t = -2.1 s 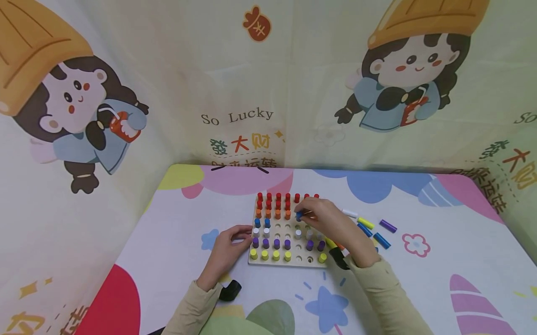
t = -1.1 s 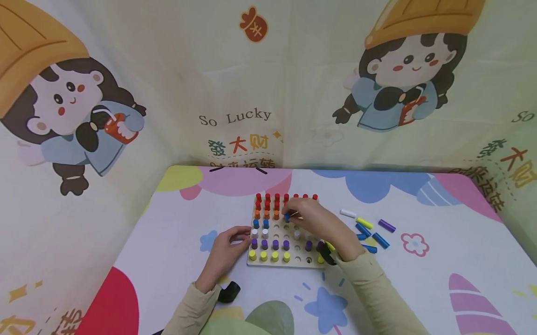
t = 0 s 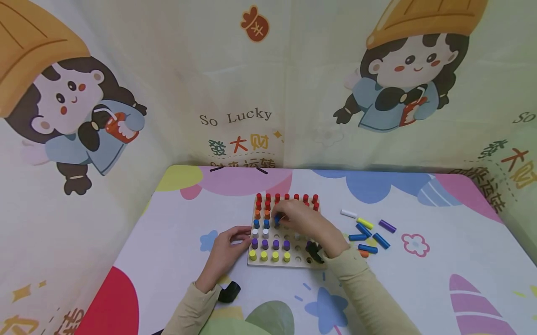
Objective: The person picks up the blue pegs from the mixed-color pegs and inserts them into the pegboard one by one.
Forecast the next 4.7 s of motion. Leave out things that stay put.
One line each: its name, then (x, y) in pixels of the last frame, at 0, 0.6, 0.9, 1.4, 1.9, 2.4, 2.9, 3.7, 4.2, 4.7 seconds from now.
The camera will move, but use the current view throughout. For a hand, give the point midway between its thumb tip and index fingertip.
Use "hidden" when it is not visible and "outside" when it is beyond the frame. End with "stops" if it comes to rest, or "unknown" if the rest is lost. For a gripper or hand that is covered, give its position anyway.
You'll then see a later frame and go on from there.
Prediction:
right hand: (274, 224) (273, 226) (274, 227) (273, 229) (275, 227) (285, 228) (295, 230) (314, 230) (327, 232) (341, 236)

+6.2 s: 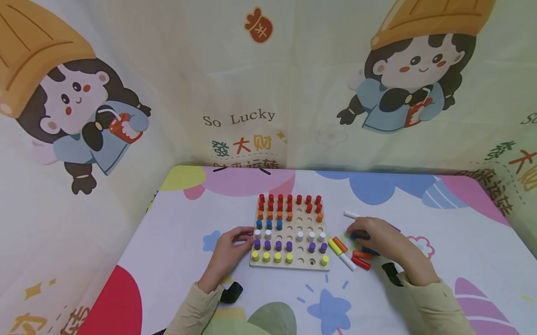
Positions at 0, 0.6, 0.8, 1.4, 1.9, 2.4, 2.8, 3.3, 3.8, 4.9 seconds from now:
blue cylindrical peg: (357, 235) (349, 229) (345, 226) (334, 221) (328, 219) (321, 218) (316, 219) (309, 219) (302, 219) (291, 223)
right hand: (354, 242) (348, 237) (344, 235) (333, 230) (327, 227) (320, 226) (315, 226) (309, 225) (301, 228) (290, 230)

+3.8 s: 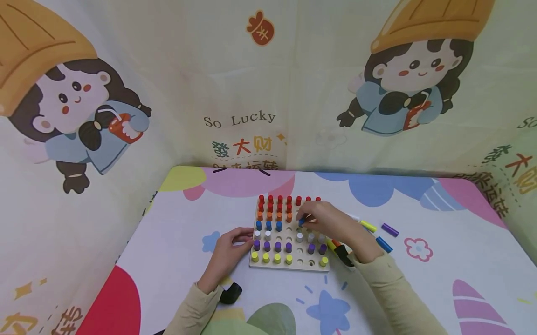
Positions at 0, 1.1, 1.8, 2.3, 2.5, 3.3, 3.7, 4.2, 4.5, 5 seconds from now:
blue cylindrical peg: (302, 221) (291, 224) stops
right hand: (301, 229) (289, 231) (287, 233) (286, 234) (285, 234) (290, 231) (297, 233) (310, 233) (316, 233) (327, 232)

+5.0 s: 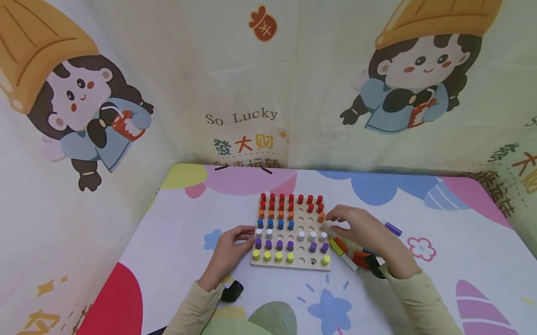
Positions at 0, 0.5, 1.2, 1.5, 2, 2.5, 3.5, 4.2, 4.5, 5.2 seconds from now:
blue cylindrical peg: (369, 231) (369, 231) (369, 231) (369, 231) (367, 228) (367, 229) (364, 228) (358, 223) (355, 223) (344, 221)
right hand: (329, 231) (343, 230) (356, 230) (361, 230) (365, 232) (365, 234) (360, 236) (351, 232) (349, 229) (339, 229)

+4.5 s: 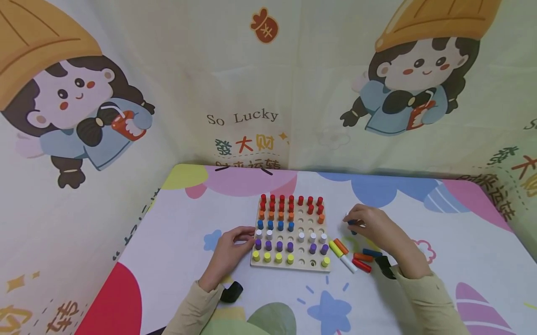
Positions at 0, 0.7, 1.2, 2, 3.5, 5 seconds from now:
blue cylindrical peg: (354, 222) (344, 221) (337, 221) (326, 219) (309, 221) (303, 224)
right hand: (349, 230) (339, 230) (330, 229) (320, 227) (305, 230) (300, 230)

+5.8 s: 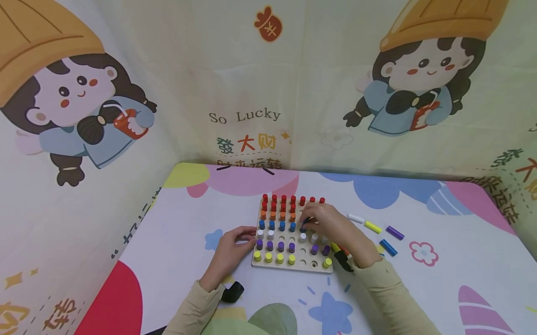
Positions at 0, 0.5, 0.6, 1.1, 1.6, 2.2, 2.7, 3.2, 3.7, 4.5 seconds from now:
right hand: (303, 230) (300, 234) (300, 235) (301, 234) (308, 234) (322, 235) (337, 235) (350, 236) (363, 238) (378, 244)

